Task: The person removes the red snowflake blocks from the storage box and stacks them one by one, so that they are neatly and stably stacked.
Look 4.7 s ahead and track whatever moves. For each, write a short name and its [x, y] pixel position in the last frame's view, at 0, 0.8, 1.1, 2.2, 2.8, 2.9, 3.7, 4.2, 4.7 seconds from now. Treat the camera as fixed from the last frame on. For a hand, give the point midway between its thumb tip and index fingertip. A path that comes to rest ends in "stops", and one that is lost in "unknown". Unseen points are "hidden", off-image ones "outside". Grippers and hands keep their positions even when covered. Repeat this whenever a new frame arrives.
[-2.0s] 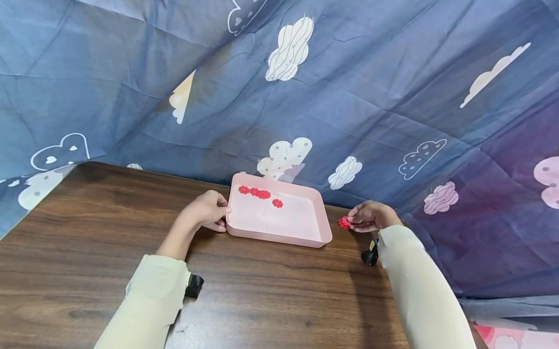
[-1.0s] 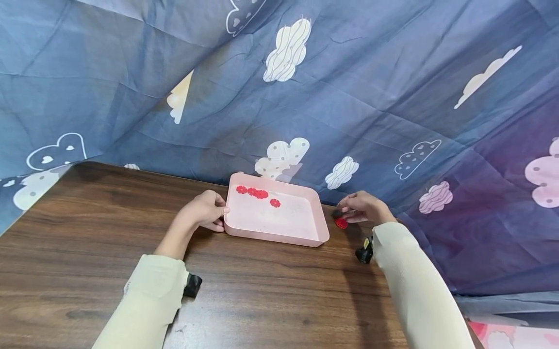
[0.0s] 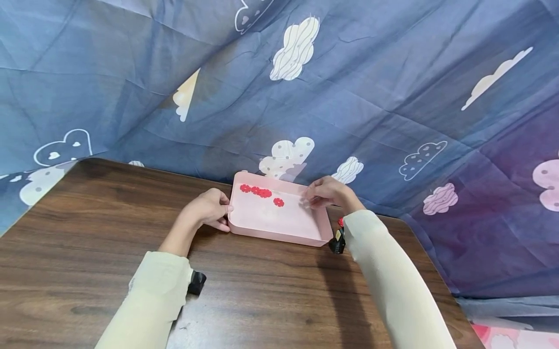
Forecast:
red snowflake block: [279, 202] [279, 202] [280, 202] [282, 203] [291, 200] [297, 201] [334, 206] [344, 216] [346, 221]
right hand: [313, 197] [290, 199] [287, 202] [292, 200] [303, 197] [307, 197] [344, 204] [354, 213] [357, 219]

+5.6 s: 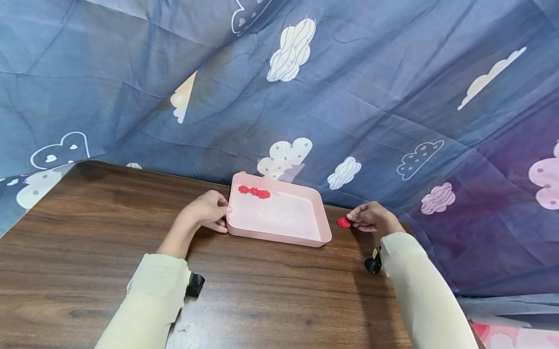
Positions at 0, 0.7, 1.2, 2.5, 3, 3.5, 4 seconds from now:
red snowflake block: [262, 194] [262, 194] [262, 194] [261, 196] [265, 200] [279, 197] [300, 196]
right hand: [356, 218] [330, 194] [302, 191] [270, 197] [274, 196] [289, 193] [309, 193]

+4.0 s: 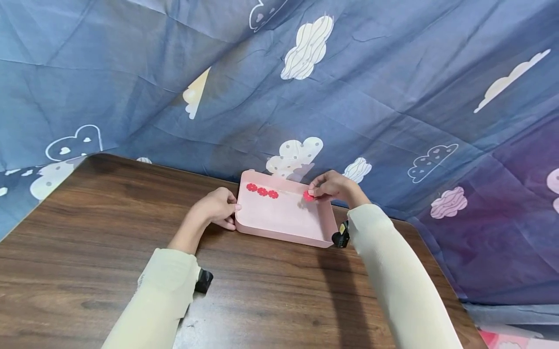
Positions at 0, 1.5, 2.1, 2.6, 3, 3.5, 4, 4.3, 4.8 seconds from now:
red snowflake block: [309, 196] [352, 223] stops
right hand: [318, 193] [364, 219] [365, 221] [364, 217] [350, 205] [327, 194] [298, 192] [284, 195] [282, 199]

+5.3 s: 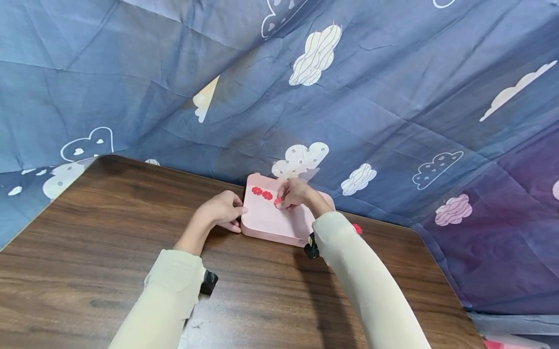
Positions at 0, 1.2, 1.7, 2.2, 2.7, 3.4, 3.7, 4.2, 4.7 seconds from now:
red snowflake block: [279, 203] [306, 198] [327, 202] [350, 213] [359, 225] stops
right hand: [288, 204] [317, 196] [337, 200] [362, 212] [372, 224] [370, 227] [372, 227] [366, 220] [343, 203]

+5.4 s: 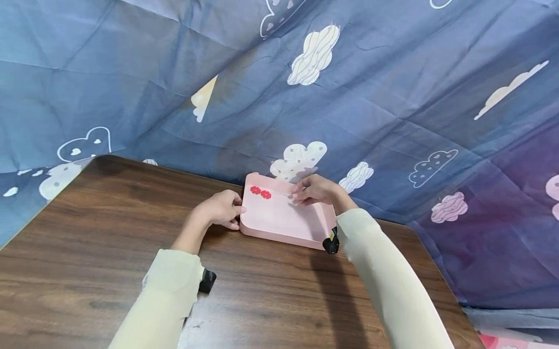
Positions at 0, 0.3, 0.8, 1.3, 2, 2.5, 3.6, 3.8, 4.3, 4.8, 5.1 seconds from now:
red snowflake block: [266, 194] [266, 194] [266, 196] [269, 197] [276, 201] [285, 201] [334, 204] [342, 208] [355, 220] [355, 224] [355, 224]
right hand: [302, 196] [284, 194] [275, 198] [277, 202] [282, 199] [296, 198] [342, 203] [350, 207] [365, 218] [365, 222] [364, 223]

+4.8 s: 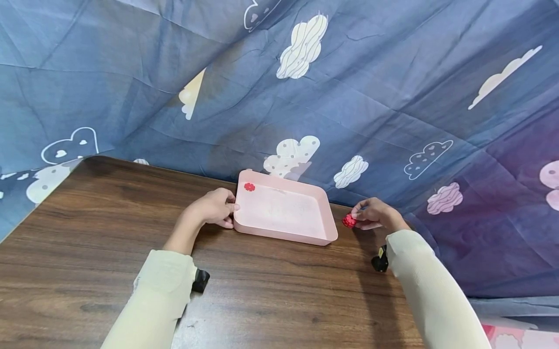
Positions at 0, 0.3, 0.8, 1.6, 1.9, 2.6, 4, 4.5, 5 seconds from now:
red snowflake block: [250, 187] [250, 187] [250, 187] [250, 187] [250, 187] [250, 187] [255, 196] [264, 195] [285, 192]
right hand: [361, 216] [360, 217] [359, 209] [318, 191] [298, 189] [263, 186] [265, 194] [274, 192] [295, 189]

